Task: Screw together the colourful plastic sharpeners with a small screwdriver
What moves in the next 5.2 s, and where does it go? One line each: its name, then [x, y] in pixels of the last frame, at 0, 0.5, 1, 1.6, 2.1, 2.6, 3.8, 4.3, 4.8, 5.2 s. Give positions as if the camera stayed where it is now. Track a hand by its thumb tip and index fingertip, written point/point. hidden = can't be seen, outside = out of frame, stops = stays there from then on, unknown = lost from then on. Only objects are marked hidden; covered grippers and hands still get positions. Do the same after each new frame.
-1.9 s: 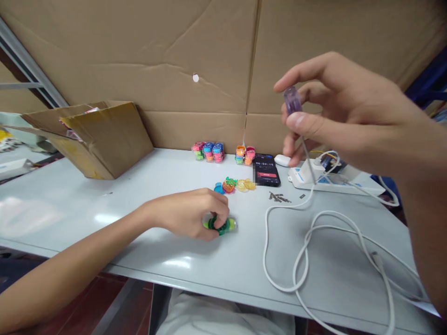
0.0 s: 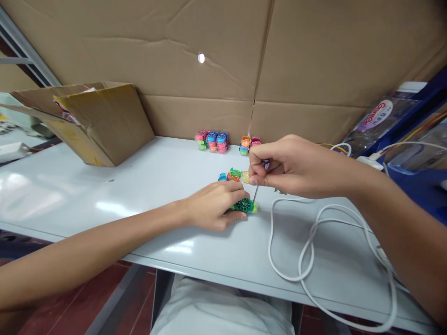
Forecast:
purple-handled screwdriver: [261, 174] [263, 175] [266, 172] [270, 167] [264, 172] [256, 174] [255, 175] [255, 180] [253, 183] [250, 182]
translucent green lid: [242, 205] [243, 204] [230, 176] [229, 175] [233, 176] stops
left hand: [245, 216]/[246, 207] [246, 215]/[250, 206] [226, 187]/[239, 176] [232, 176]/[236, 179] [236, 181]/[243, 180] [250, 200]/[249, 203] [250, 220]/[252, 209] [251, 199]/[255, 204] [250, 196]/[251, 199] [252, 198]/[249, 201]
right hand: [263, 182]/[269, 180] [260, 184]/[280, 180] [263, 183]/[280, 179] [271, 175]/[277, 176] [258, 179]/[267, 178] [249, 180]/[255, 180] [248, 175]/[251, 179] [258, 188]/[252, 193] [250, 178]/[252, 179] [251, 169]/[255, 172]

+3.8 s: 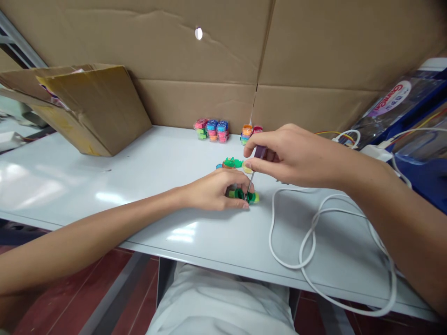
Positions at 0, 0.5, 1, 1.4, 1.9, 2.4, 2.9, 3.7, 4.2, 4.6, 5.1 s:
left hand: [251, 209]/[253, 199] [252, 189]/[256, 194] [251, 185]/[252, 189] [253, 188]/[250, 191] [255, 191]/[246, 193] [251, 192]/[253, 191] [255, 198]/[253, 194] [254, 196]/[245, 193] [254, 195]/[244, 191] [251, 197]/[248, 195] [248, 197]/[251, 197]
right hand: [249, 163]/[252, 167] [260, 177]/[253, 182] [251, 166]/[253, 167] [253, 156]/[256, 160] [248, 162]/[254, 165] [256, 170]/[253, 170] [245, 176]/[252, 177] [247, 175]/[252, 179] [258, 173]/[251, 179] [250, 174]/[253, 182] [254, 175]/[255, 180]

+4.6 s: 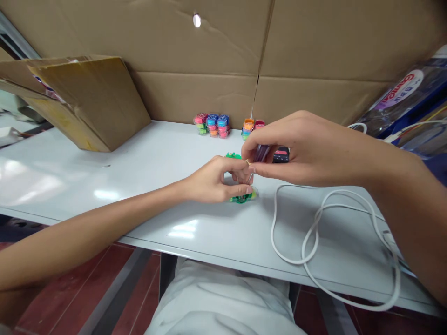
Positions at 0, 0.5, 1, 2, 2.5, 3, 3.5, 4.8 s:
purple-handled screwdriver: [256, 159] [254, 163] [254, 163] [254, 161] [262, 152] [340, 128] [326, 139] [347, 175]
green plastic sharpener: [242, 196] [243, 195] [242, 195] [239, 198] [243, 194] [281, 167] [288, 170] [302, 155]
left hand: [252, 192]/[249, 190] [249, 192]/[253, 191] [250, 190]/[253, 189] [256, 193]/[247, 189] [250, 209]/[243, 189] [278, 164]/[278, 171] [281, 159]/[280, 166] [268, 166]/[269, 169]
right hand: [252, 167]/[255, 175] [256, 168]/[257, 173] [245, 170]/[254, 173] [247, 168]/[247, 170] [262, 157]/[251, 154] [343, 117]/[344, 116] [324, 133]/[326, 131] [305, 159]/[294, 161]

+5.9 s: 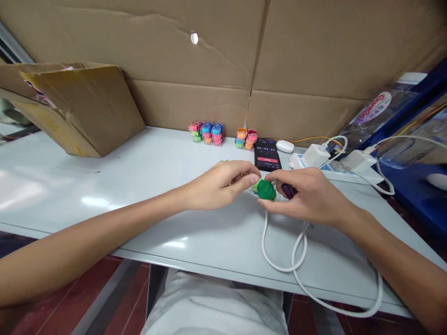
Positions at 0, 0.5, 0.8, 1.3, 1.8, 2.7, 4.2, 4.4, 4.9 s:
purple-handled screwdriver: [289, 193] [289, 193] [290, 188] [283, 192] [297, 188] [283, 200] [283, 190] stops
green plastic sharpener: [265, 189] [265, 189] [259, 181] [262, 195] [274, 181] [263, 189] [228, 146] [227, 144] [228, 140]
left hand: [260, 177]/[260, 183] [264, 183]/[261, 193] [266, 200]/[249, 187] [271, 229]/[256, 203] [260, 199]/[256, 197] [277, 230]/[248, 199] [227, 155]/[223, 154] [228, 153]/[223, 151] [220, 146]/[226, 143]
right hand: [264, 198]/[263, 188] [264, 194]/[259, 183] [259, 193]/[262, 165] [258, 203]/[259, 186] [270, 186]/[269, 167] [251, 213]/[256, 160] [260, 188]/[258, 161] [261, 187]/[258, 163] [261, 184]/[256, 168]

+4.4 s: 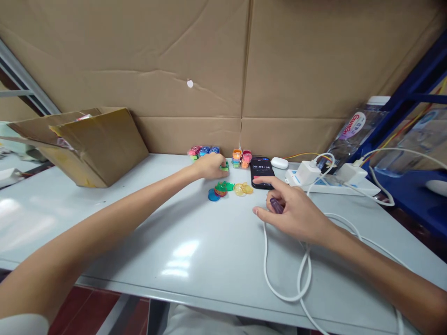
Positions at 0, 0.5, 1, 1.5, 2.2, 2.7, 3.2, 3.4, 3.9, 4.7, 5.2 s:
purple-handled screwdriver: [279, 208] [279, 210] [282, 213] [273, 211] [275, 205] [289, 184] [278, 189] [274, 194] [271, 202] stops
blue plastic sharpener: [215, 150] [215, 150] [215, 150] [218, 152] hidden hidden [243, 223] [241, 225] [238, 236] stops
left hand: [226, 174]/[222, 173] [219, 168]/[225, 164] [222, 165]/[223, 166] [220, 157]/[219, 151] [217, 150]/[222, 147] [238, 184]/[253, 173] [247, 238]/[254, 220] [250, 236]/[258, 215] [243, 243]/[248, 234] [250, 228]/[254, 208] [250, 224]/[246, 216]
right hand: [258, 209]/[253, 185] [257, 205]/[251, 190] [261, 204]/[255, 191] [255, 210]/[252, 192] [258, 201]/[257, 184] [273, 182]/[281, 159] [270, 183]/[270, 170] [267, 186]/[266, 176] [263, 195]/[261, 183] stops

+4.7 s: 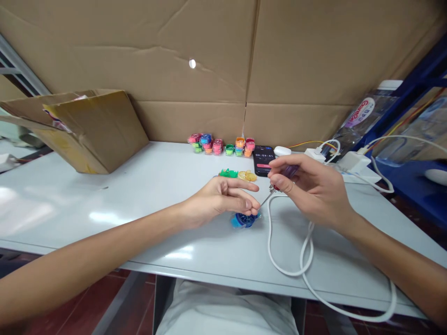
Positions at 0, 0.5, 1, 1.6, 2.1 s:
left hand: [257, 209]/[259, 191] [257, 205]/[251, 199] [250, 227]/[257, 213] [248, 226]/[257, 210] [246, 221]/[248, 212]
right hand: [272, 179]/[269, 167] [272, 180]/[268, 168] [273, 181]/[270, 172] [272, 182]/[270, 176] [271, 183]/[271, 180]

